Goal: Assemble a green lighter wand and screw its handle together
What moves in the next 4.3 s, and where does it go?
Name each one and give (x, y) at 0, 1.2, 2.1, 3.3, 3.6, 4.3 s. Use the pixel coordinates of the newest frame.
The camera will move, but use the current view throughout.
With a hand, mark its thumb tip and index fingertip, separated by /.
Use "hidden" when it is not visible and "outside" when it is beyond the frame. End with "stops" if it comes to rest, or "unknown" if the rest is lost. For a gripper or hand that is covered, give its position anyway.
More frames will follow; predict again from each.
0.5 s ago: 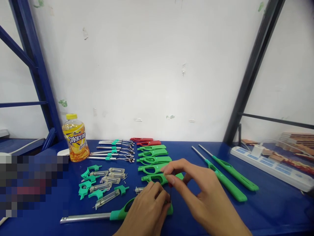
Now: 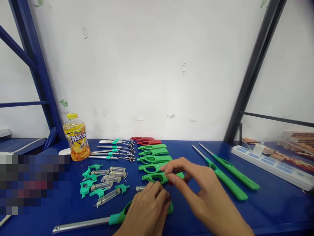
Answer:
right hand: (168, 174)/(163, 179) (172, 168)/(165, 169) (171, 169)/(170, 182) (168, 167)/(172, 183) (170, 166)/(167, 174) (164, 169)/(179, 178)

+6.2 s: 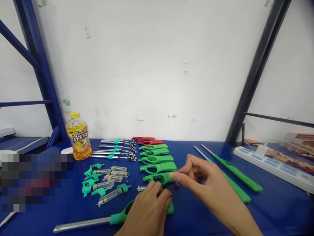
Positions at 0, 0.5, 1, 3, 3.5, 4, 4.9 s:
green lighter with long metal wand: (122, 216) (130, 211) (128, 214) (199, 165) stops
small screwdriver with clear and red handle: (176, 188) (186, 179) (180, 191) stops
left hand: (162, 198)/(168, 204) (141, 217)/(150, 198) (114, 221)/(143, 206) unknown
right hand: (166, 173)/(184, 182) (191, 167)/(198, 177) (196, 197)/(192, 188) (178, 184)/(175, 174) (179, 184)/(178, 179) (180, 183)/(178, 181) (181, 181)/(178, 179)

